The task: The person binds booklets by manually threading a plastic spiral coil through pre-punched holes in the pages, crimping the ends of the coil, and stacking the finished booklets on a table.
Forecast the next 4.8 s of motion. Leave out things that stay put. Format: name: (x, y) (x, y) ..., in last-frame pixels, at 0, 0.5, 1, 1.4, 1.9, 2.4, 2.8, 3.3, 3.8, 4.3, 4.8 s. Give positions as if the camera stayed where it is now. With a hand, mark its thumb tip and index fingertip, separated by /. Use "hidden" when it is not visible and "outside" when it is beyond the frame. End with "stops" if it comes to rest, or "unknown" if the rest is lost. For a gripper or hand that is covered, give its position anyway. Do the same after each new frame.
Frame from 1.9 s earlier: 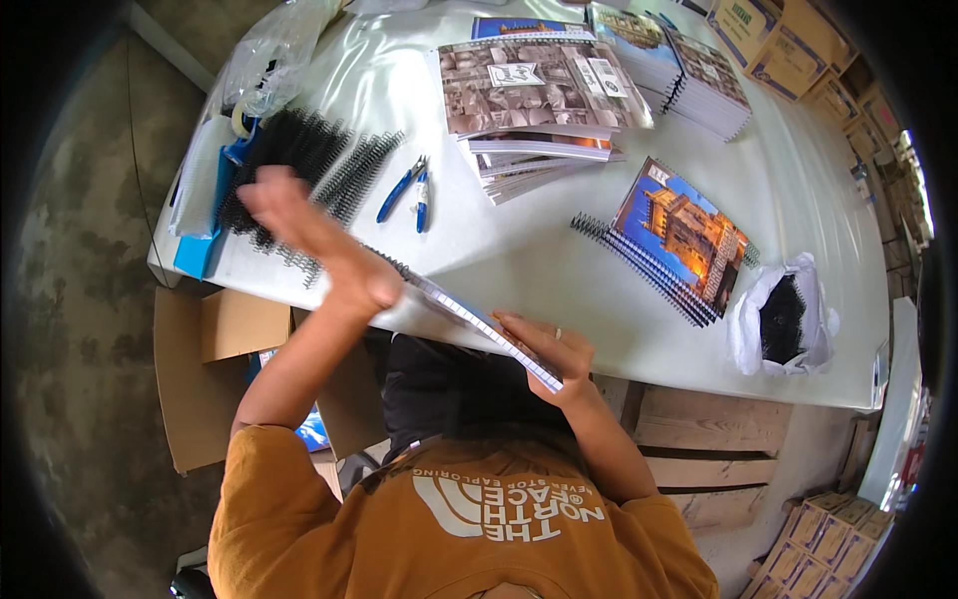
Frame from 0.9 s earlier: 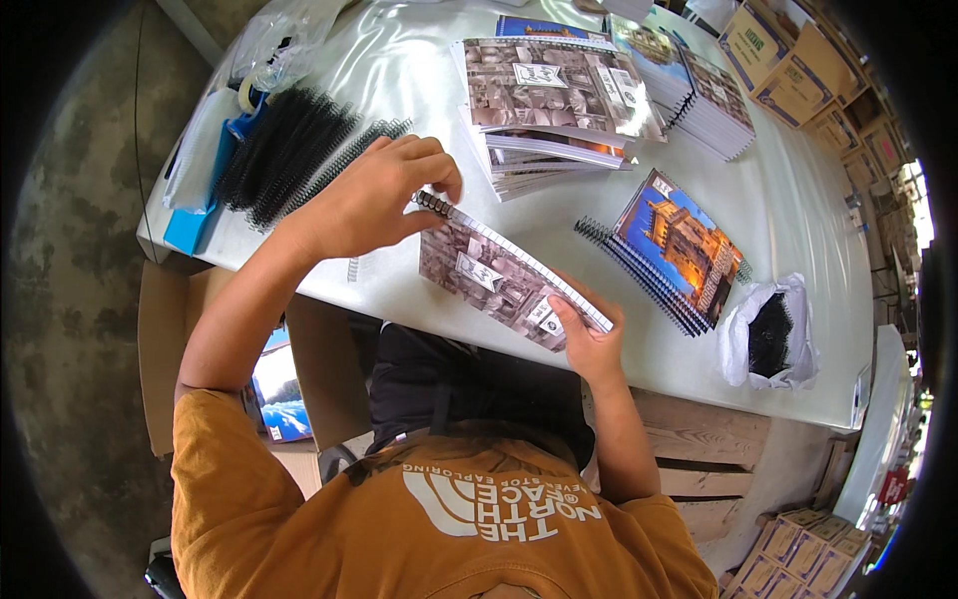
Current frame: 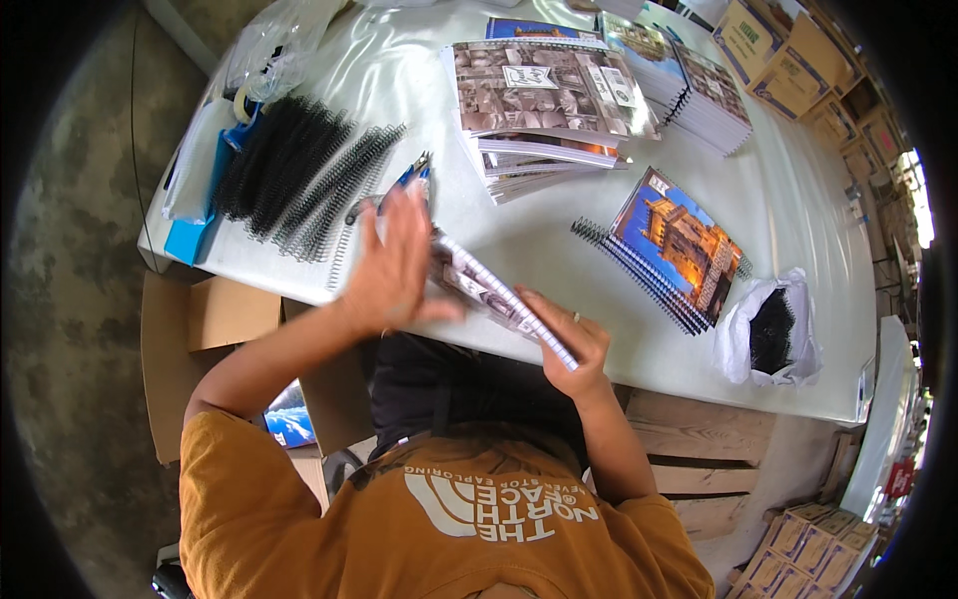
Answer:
castle-cover booklet: (494, 299) (492, 319) (482, 305) (514, 321) (474, 296) (472, 276) (474, 252) (522, 335) (537, 329) (689, 244) (681, 236)
black spiral coil: (374, 207) (404, 243) (409, 251) (393, 235) (441, 245) (452, 246) (465, 255) (578, 305) (573, 318) (711, 216) (710, 216)
left hand: (457, 325)/(436, 221) (450, 307)/(351, 185) (458, 402)/(453, 296) (491, 330)/(469, 275) (489, 386)/(470, 259) (497, 429)/(518, 345) (515, 436)/(473, 323) (521, 289)/(528, 278) (529, 298)/(539, 284) (645, 204)/(631, 196) (642, 186)/(649, 153)
right hand: (543, 321)/(528, 294) (530, 336)/(519, 306) (521, 327)/(506, 303) (516, 313)/(517, 278) (506, 330)/(499, 295) (500, 335)/(502, 285) (465, 375)/(483, 312) (545, 306)/(559, 293) (554, 322)/(577, 312) (710, 302)/(719, 294) (710, 309)/(739, 315)

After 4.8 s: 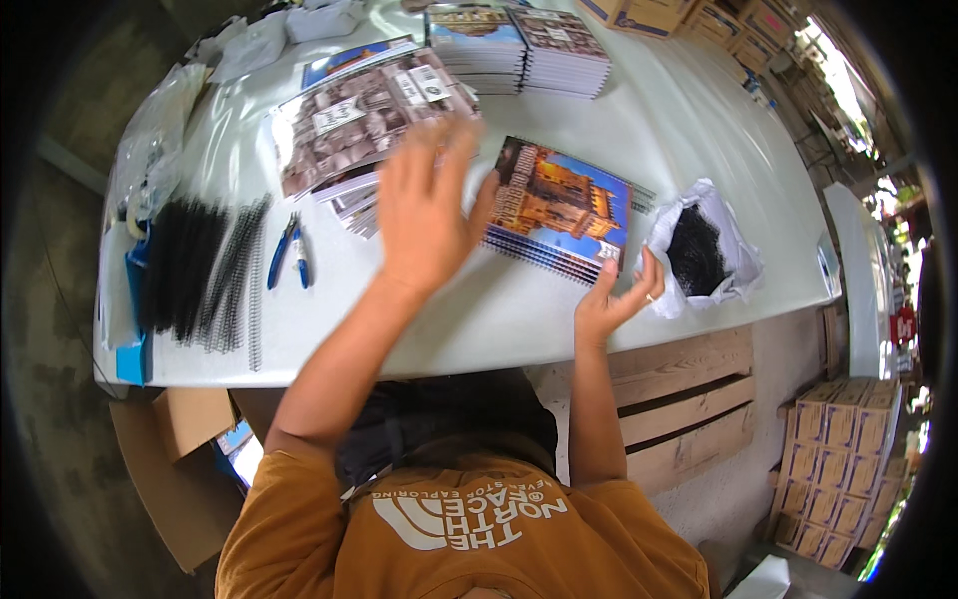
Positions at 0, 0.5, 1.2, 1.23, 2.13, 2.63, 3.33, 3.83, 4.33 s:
castle-cover booklet: (367, 117) (444, 276) (429, 304) (426, 301) (432, 283) (467, 221) (482, 198) (518, 172) (534, 183)
left hand: (473, 169)/(463, 135) (407, 325)/(429, 294) (277, 287)/(255, 265) (263, 277)/(238, 262) (184, 330)/(162, 328) outside outside outside outside
right hand: (607, 255)/(643, 248) (532, 228)/(499, 211) (474, 319)/(477, 289) (473, 317)/(476, 286) (490, 295)/(489, 268) (520, 233)/(527, 200) (502, 207)/(512, 186) (538, 168)/(545, 148) (578, 186)/(584, 162)

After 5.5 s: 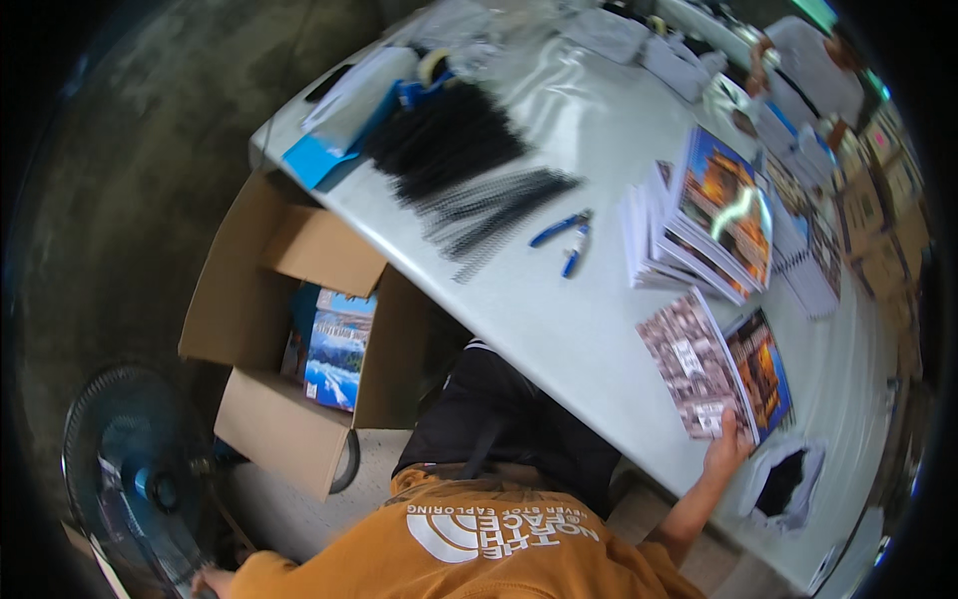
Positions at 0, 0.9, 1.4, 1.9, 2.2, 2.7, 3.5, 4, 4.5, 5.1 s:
castle-cover booklet: (695, 367) (677, 363) (675, 362) (660, 342) (673, 356) (671, 360) (636, 368) (610, 384) (607, 372) (619, 381)
black spiral coil: hidden hidden (532, 185) (601, 211) (623, 269) (626, 260) (592, 252) (547, 276) (580, 292) (594, 311)
electric fan with blue blades: (142, 482) (150, 417) stops
left hand: (194, 521)/(200, 518) (298, 332)/(281, 320) (540, 194)/(523, 187) (596, 215)/(584, 216) (626, 274)/(606, 280) (629, 270)/(617, 266) (587, 362)/(619, 283) (561, 369)/(582, 290) (561, 407)/(586, 308) (585, 410)/(617, 349)
right hand: (726, 411)/(736, 394) (680, 403)/(691, 384) (687, 403)/(692, 387) (693, 383)/(698, 363) (691, 391)/(703, 370) (688, 398)/(699, 380) (651, 404)/(661, 381) (619, 414)/(631, 393) (606, 416)/(626, 395) (616, 398)/(636, 373)

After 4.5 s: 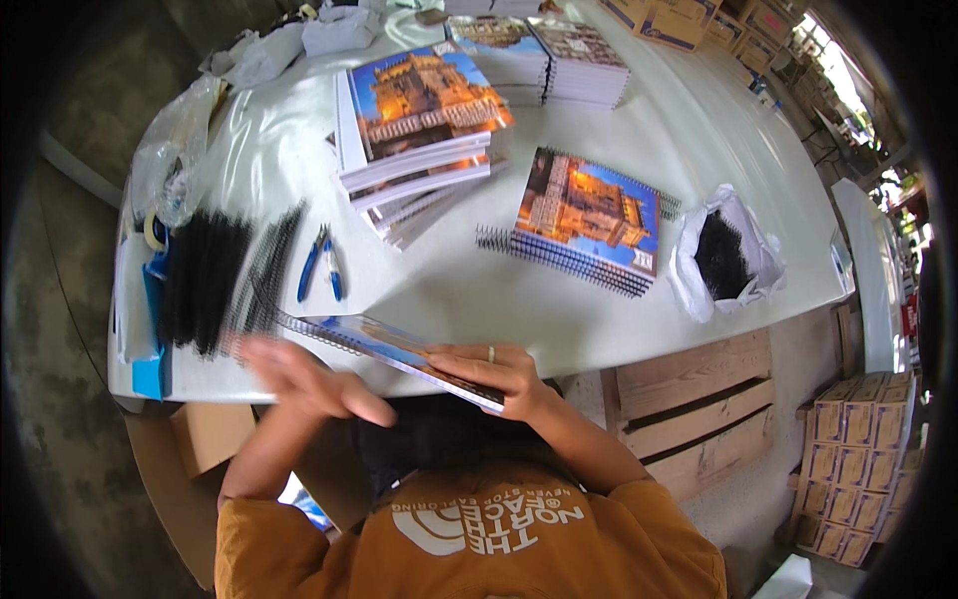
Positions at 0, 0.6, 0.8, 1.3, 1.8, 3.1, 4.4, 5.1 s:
castle-cover booklet: (401, 356) (418, 353) (420, 350) (369, 343) (384, 370) (554, 317) (592, 210) (592, 210)
castle-cover booklet: (419, 102) (419, 102) (419, 102) (419, 102) (419, 102) (419, 102) (422, 128) (416, 98)
black spiral coil: (307, 328) (335, 325) (358, 327) (334, 319) (359, 354) (549, 257) (563, 251) (563, 251)
left hand: (402, 413)/(304, 345) (421, 398)/(391, 331) (426, 364)/(362, 290) (446, 439)/(395, 361) (453, 430)/(400, 373) (498, 297)/(479, 231) (410, 194)/(407, 167) (397, 160)/(408, 130)
right hand: (450, 383)/(436, 357) (440, 363)/(427, 332) (433, 370)/(415, 338) (432, 374)/(407, 337) (414, 397)/(382, 358) (622, 309)/(652, 291) (500, 315)/(521, 260) (482, 234)/(500, 176)

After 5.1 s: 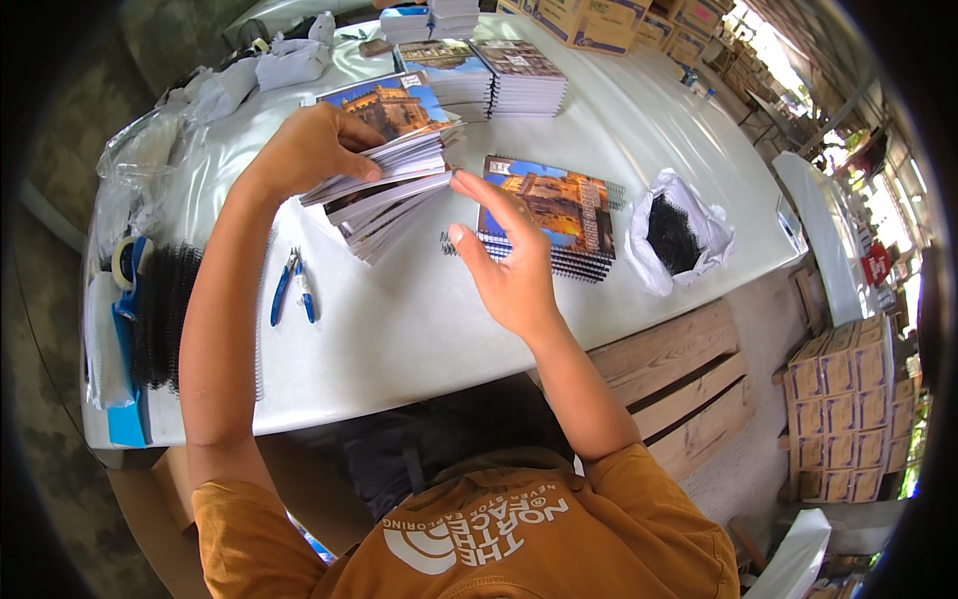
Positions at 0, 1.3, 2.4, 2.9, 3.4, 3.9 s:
castle-cover booklet: (383, 117) (404, 120) (379, 325) (409, 322) (411, 322) (411, 304)
black spiral coil: hidden hidden hidden (254, 304) (221, 282) (242, 282)
left hand: (371, 173)/(378, 146) (382, 130)/(377, 123) (351, 356)/(340, 327) (259, 293)/(246, 297) (227, 273)/(219, 278) (252, 281)/(265, 279)
right hand: (458, 230)/(470, 176) (442, 136)/(454, 110) (440, 341)/(438, 307) (463, 320)/(452, 292) (463, 319)/(452, 288) (465, 309)/(458, 278)

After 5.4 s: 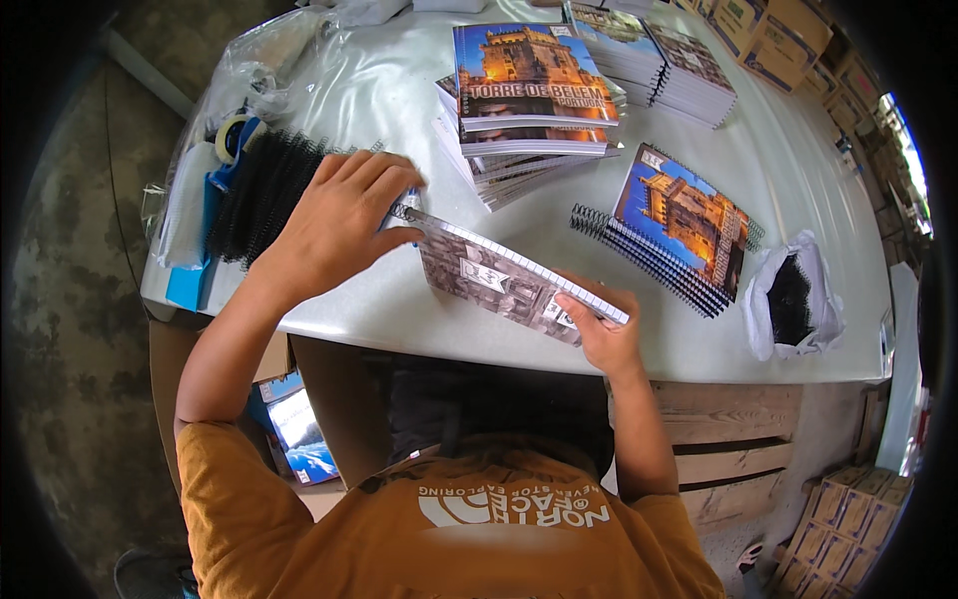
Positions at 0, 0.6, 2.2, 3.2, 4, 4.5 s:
castle-cover booklet: (506, 279) (503, 304) (497, 312) (479, 304) (494, 353) (557, 397)
black spiral coil: (397, 213) (400, 249) (429, 266) (425, 262) (458, 313) (596, 341)
left hand: (403, 237)/(402, 213) (400, 257)/(414, 211) (468, 312)/(428, 269) (505, 400)/(470, 297) (538, 370)/(523, 339) (544, 353)/(552, 331)
right hand: (561, 299)/(555, 276) (552, 320)/(539, 292) (521, 324)/(519, 291) (521, 340)/(508, 306) (495, 350)/(490, 310) (554, 375)/(574, 312)

